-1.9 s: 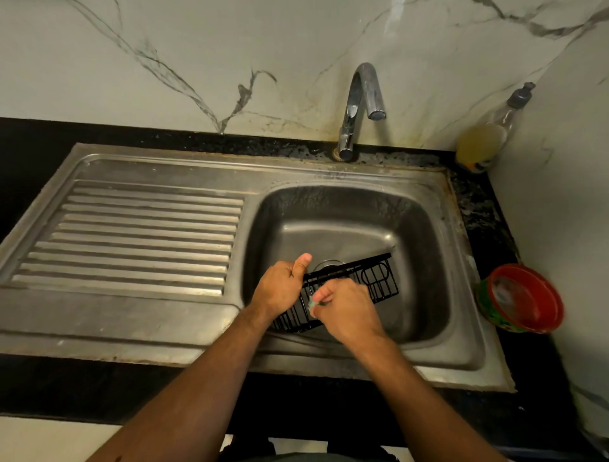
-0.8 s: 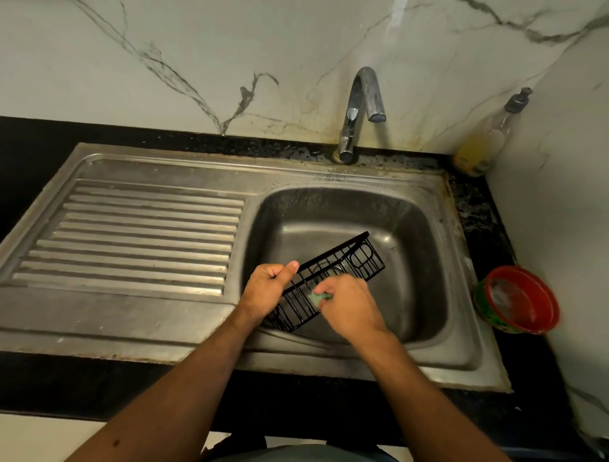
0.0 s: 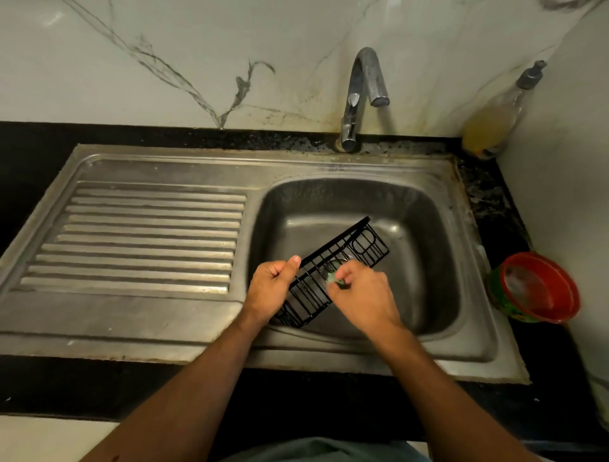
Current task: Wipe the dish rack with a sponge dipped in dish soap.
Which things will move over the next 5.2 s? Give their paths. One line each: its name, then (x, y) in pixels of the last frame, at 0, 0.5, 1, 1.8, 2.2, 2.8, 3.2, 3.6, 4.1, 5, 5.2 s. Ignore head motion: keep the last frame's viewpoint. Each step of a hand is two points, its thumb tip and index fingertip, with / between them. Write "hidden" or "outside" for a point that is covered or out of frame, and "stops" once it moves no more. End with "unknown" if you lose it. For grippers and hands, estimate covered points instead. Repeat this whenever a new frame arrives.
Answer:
small green sponge: (334, 280) (323, 280) (328, 284) (330, 260) (336, 283) (333, 276) (340, 281) (347, 266) (347, 272) (345, 247) (358, 265)
left hand: (297, 259)/(281, 286) (298, 258)/(282, 285) (300, 257)/(282, 285) (301, 256)/(286, 290) (299, 256)/(284, 289) (300, 257)/(284, 290) (299, 258)/(283, 289) (299, 257)/(282, 287) (299, 258)/(281, 287) (310, 272)/(284, 286) (306, 274)/(285, 288)
right hand: (331, 282)/(334, 277) (327, 289)/(318, 285) (335, 287)/(326, 275) (341, 261)/(327, 259) (342, 274)/(329, 274) (342, 274)/(330, 278) (337, 279)/(341, 278) (347, 269)/(342, 261) (345, 273)/(337, 265) (342, 251)/(341, 242) (355, 265)/(354, 255)

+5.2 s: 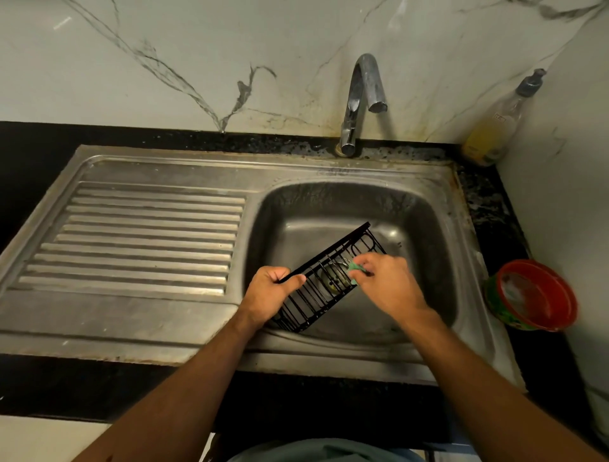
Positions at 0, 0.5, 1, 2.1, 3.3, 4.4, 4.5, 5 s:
small green sponge: (355, 270) (362, 281) (358, 275) (341, 241) (371, 257) (370, 238) (374, 245) (385, 256)
right hand: (352, 269)/(351, 259) (361, 281)/(355, 272) (358, 278)/(350, 267) (346, 242)/(342, 238) (376, 252)/(375, 261) (376, 242)/(373, 235) (376, 246)/(373, 241) (386, 256)/(379, 248)

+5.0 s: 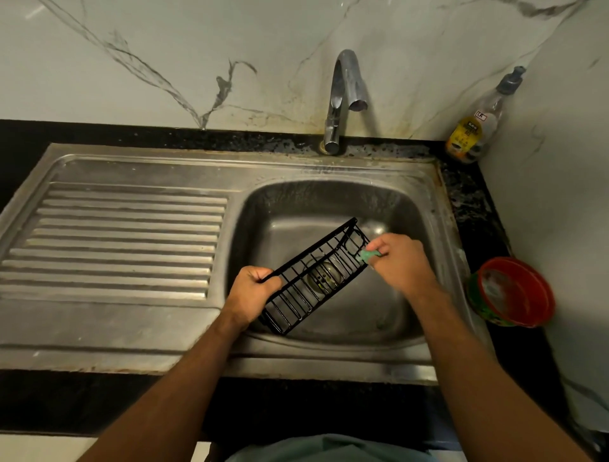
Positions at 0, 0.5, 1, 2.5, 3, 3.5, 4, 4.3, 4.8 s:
black wire dish rack: (313, 276) (314, 277) (314, 276) (314, 275) (316, 276) (316, 276) (314, 271) (313, 270) (305, 254)
small green sponge: (369, 255) (369, 258) (369, 230) (366, 232) (373, 242) (378, 246) (372, 230) (367, 232) (314, 248)
left hand: (283, 281)/(274, 295) (281, 282)/(269, 294) (280, 282)/(267, 296) (278, 283)/(271, 295) (283, 283)/(269, 298) (281, 283)/(274, 295) (276, 276)/(269, 288) (272, 276)/(265, 289) (271, 277)/(280, 266)
right hand: (370, 256)/(363, 248) (377, 264)/(365, 256) (373, 232)/(362, 221) (373, 234)/(368, 235) (382, 234)/(375, 235) (391, 245)/(379, 241) (373, 237)/(375, 228) (359, 229)/(361, 221) (320, 254)/(300, 241)

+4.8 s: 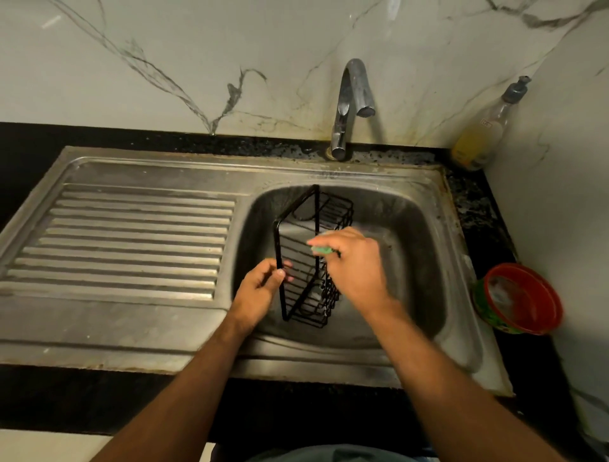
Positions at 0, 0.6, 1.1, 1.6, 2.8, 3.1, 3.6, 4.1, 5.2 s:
black wire dish rack: (312, 257) (297, 271) (311, 277) stops
small green sponge: (322, 251) (310, 242) (278, 274) (278, 272) (336, 256) (282, 279) (312, 248) (286, 256) (303, 276)
left hand: (278, 280)/(286, 269) (266, 288)/(278, 277) (276, 285)/(282, 271) (278, 287)/(281, 275) (271, 289)/(276, 286) (281, 283)/(283, 277) (273, 292)/(281, 284) (276, 291)/(281, 283) (271, 286)/(276, 283)
right hand: (327, 257)/(307, 244) (298, 247)/(289, 234) (292, 283)/(279, 271) (296, 297)/(282, 283) (341, 254)/(330, 246) (284, 274)/(277, 269) (308, 247)/(304, 243) (293, 255)/(287, 244) (306, 277)/(299, 263)

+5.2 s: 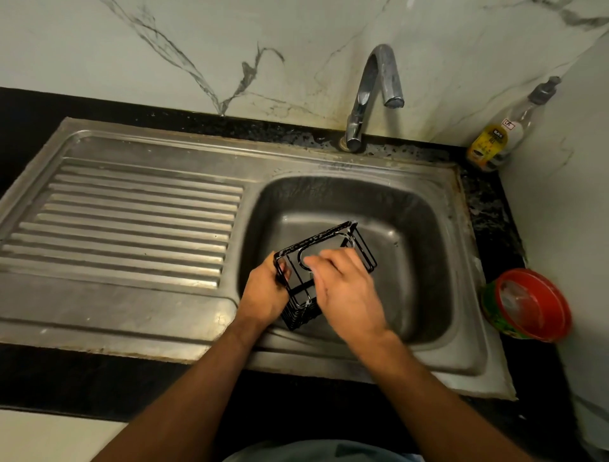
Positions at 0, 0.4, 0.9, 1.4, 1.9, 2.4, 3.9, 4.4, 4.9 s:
black wire dish rack: (319, 273) (309, 263) (309, 269) (309, 270) (312, 271) (321, 267) (314, 271) (312, 271) (329, 240)
small green sponge: (314, 270) (319, 257) (326, 253) (331, 264) (325, 267) (272, 267) (358, 238) (359, 234) (352, 235)
left hand: (278, 277)/(284, 275) (276, 273)/(282, 266) (273, 280)/(281, 273) (277, 281)/(281, 273) (282, 280)/(282, 276) (286, 276)/(285, 270) (280, 277)/(281, 276) (275, 275)/(279, 272) (280, 290)/(291, 250)
right hand: (317, 271)/(310, 257) (325, 259)/(324, 247) (341, 260)/(327, 246) (356, 264)/(336, 255) (348, 271)/(324, 262) (282, 274)/(269, 258) (362, 243)/(353, 236) (359, 245)/(354, 233) (364, 241)/(346, 225)

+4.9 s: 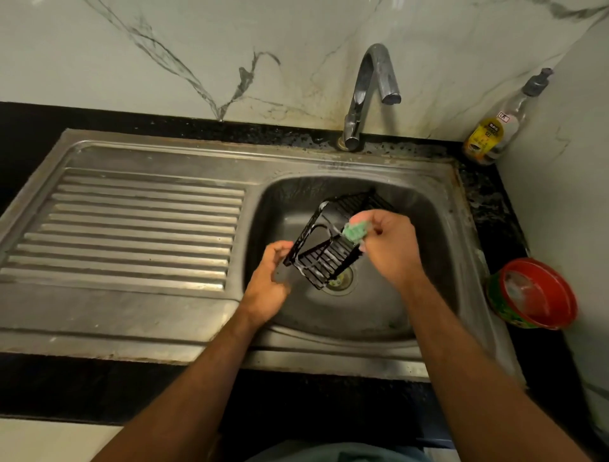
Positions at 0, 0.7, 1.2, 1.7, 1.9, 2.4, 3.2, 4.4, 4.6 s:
black wire dish rack: (333, 238) (334, 264) (337, 262) (340, 262) (338, 263) (340, 265) (336, 269) stops
small green sponge: (356, 231) (335, 246) (319, 269) (321, 274) (318, 278) (320, 282) (326, 284) (324, 285) (326, 273)
left hand: (286, 290)/(295, 250) (292, 262)/(298, 269) (297, 264)/(307, 256) (301, 266)/(308, 259) (300, 268)/(309, 261) (303, 273)/(310, 265) (301, 286)/(305, 268) (294, 285)/(296, 276) (293, 282)/(296, 275)
right hand: (367, 238)/(349, 222) (338, 247)/(325, 237) (314, 269)/(316, 267) (321, 277)/(320, 282) (320, 289)/(312, 278) (321, 287)/(324, 281) (325, 285)/(329, 289) (329, 293)/(321, 283) (329, 277)/(322, 270)

